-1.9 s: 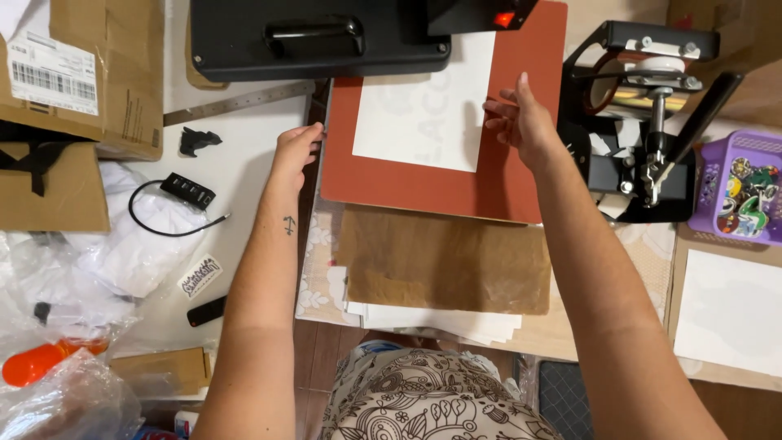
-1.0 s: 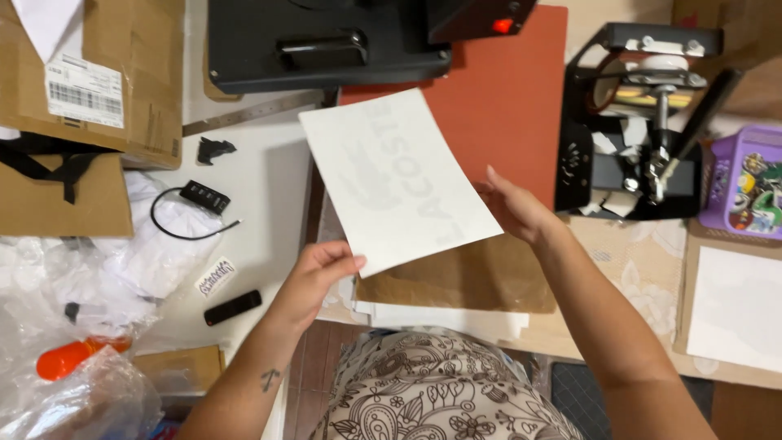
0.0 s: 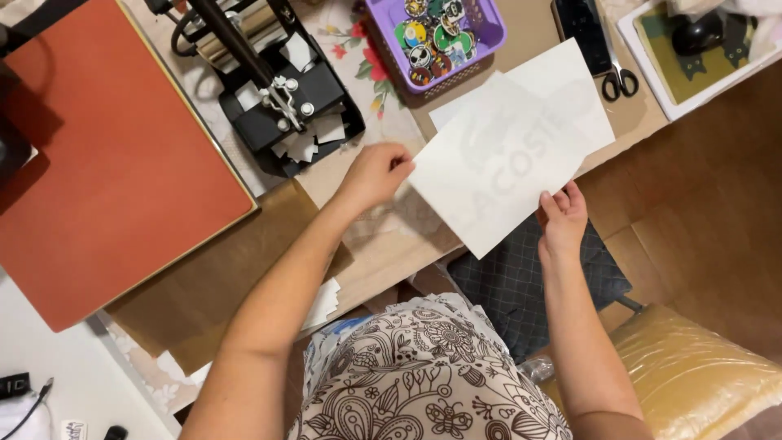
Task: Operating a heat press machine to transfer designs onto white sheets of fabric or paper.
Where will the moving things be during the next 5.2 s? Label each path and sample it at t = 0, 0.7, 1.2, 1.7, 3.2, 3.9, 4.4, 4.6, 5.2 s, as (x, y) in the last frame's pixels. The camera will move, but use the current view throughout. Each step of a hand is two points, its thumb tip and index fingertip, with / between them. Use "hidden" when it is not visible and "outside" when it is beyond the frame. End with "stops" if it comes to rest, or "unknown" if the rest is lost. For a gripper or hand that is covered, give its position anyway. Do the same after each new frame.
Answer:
white sheet with Lacoste logo: (499, 165) (594, 172) stops
white sheet with faint round design: hidden hidden hidden hidden (272, 240) (177, 273) (245, 182) (229, 152) (190, 85)
brown Teflon sheet: (220, 281) (220, 281) (220, 281) (232, 247) (405, 196) stops
left hand: (412, 167)/(410, 171) (318, 262)/(324, 255) (256, 291)/(255, 284) (203, 265)/(175, 254) (245, 319)/(261, 295) outside/(4, 420) (159, 261)/(161, 250) (214, 255)/(229, 246) (165, 182)/(174, 185)
right hand: (543, 191)/(566, 175) (442, 242)/(439, 231) (361, 278)/(360, 269) (376, 195)/(420, 169) (395, 204)/(398, 185) (187, 193)/(204, 192) (275, 149)/(281, 152) (290, 129)/(295, 133) (273, 69)/(284, 75)

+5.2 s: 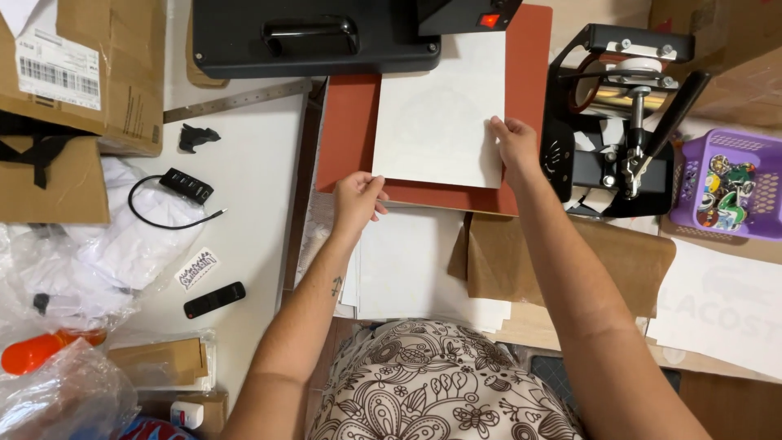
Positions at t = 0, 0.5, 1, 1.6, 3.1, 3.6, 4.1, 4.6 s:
brown Teflon sheet: (568, 263) (568, 263) (568, 268) (588, 314) (415, 215) (417, 215) (430, 193) (416, 186)
left hand: (382, 179)/(382, 182) (397, 205)/(394, 211) (473, 300)/(487, 273) (482, 262)/(487, 253) (296, 221)/(292, 220) (307, 262)/(302, 257) (309, 247)/(309, 244) (318, 254)/(317, 249)
right hand: (494, 118)/(493, 124) (536, 216)/(554, 196) (558, 328)/(584, 304) (704, 341)/(698, 315) (504, 251)/(505, 249) (528, 224)/(531, 222) (545, 174)/(547, 173) (529, 111)/(544, 110)

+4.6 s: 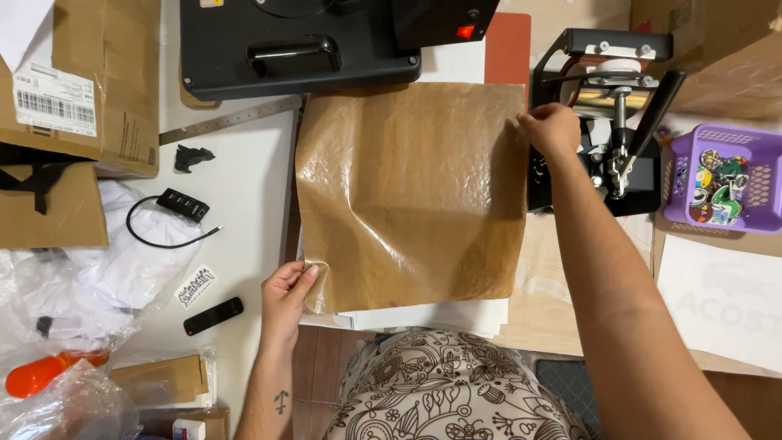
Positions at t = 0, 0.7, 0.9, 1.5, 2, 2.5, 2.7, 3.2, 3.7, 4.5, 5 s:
brown Teflon sheet: (409, 196) (407, 195) (409, 196) (423, 173) (426, 127) (425, 116) (424, 114) (424, 112) (414, 214) stops
black heat press upper platen: (299, 34) (299, 34) (299, 34) (299, 34) (299, 34) (299, 34) (299, 34) (299, 34) (299, 34) outside (338, 61)
left hand: (314, 267)/(314, 263) (311, 274)/(308, 265) (310, 275)/(306, 266) (311, 261)/(304, 251) (313, 201)/(306, 192) (314, 183)/(311, 192) (315, 196)/(308, 196) (309, 201)/(299, 192) (309, 202)/(304, 195) (302, 82)/(276, 41) (428, 142)/(400, 112)
right hand: (519, 116)/(534, 113) (511, 96)/(527, 89) (512, 98)/(526, 91) (535, 44)/(529, 38) (549, 3)/outside outside (542, 37)/(546, 18) (503, 197)/(536, 168) (504, 199)/(536, 170) (498, 219)/(519, 187) (456, 175)/(477, 127)

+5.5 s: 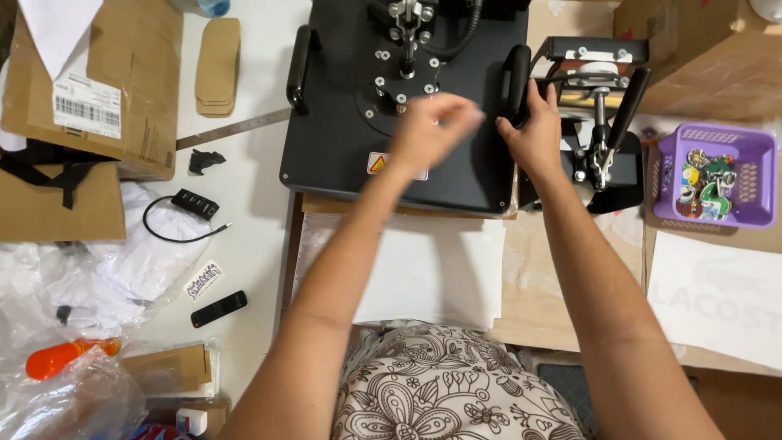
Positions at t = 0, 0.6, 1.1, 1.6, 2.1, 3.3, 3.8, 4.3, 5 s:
left hand: (469, 112)/(469, 100) (315, 61)/(292, 37) (314, 71)/(294, 36) (309, 71)/(296, 34) (300, 72)/(289, 31) (310, 75)/(314, 58) (313, 76)/(306, 49) (307, 77)/(293, 36) (310, 82)/(299, 41)
right hand: (497, 120)/(530, 79) (504, 120)/(533, 75) (516, 107)/(543, 66) unknown

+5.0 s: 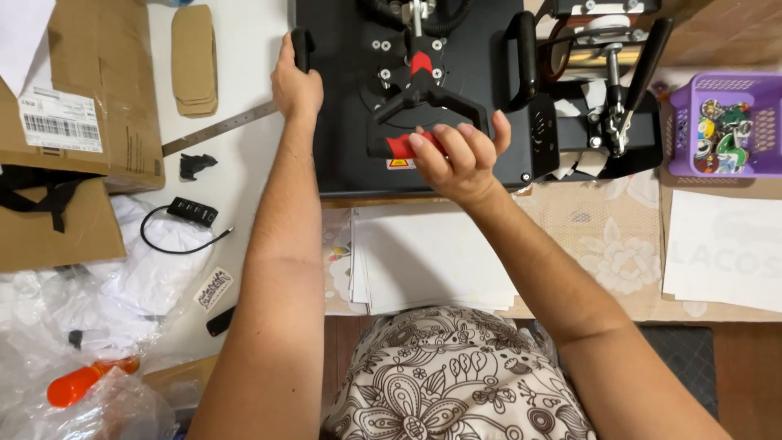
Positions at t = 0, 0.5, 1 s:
left hand: (301, 76)/(283, 31) (321, 59)/(284, 35) (494, 158)/(468, 105)
right hand: (416, 132)/(416, 131) (425, 158)/(416, 150) (421, 157)/(424, 156)

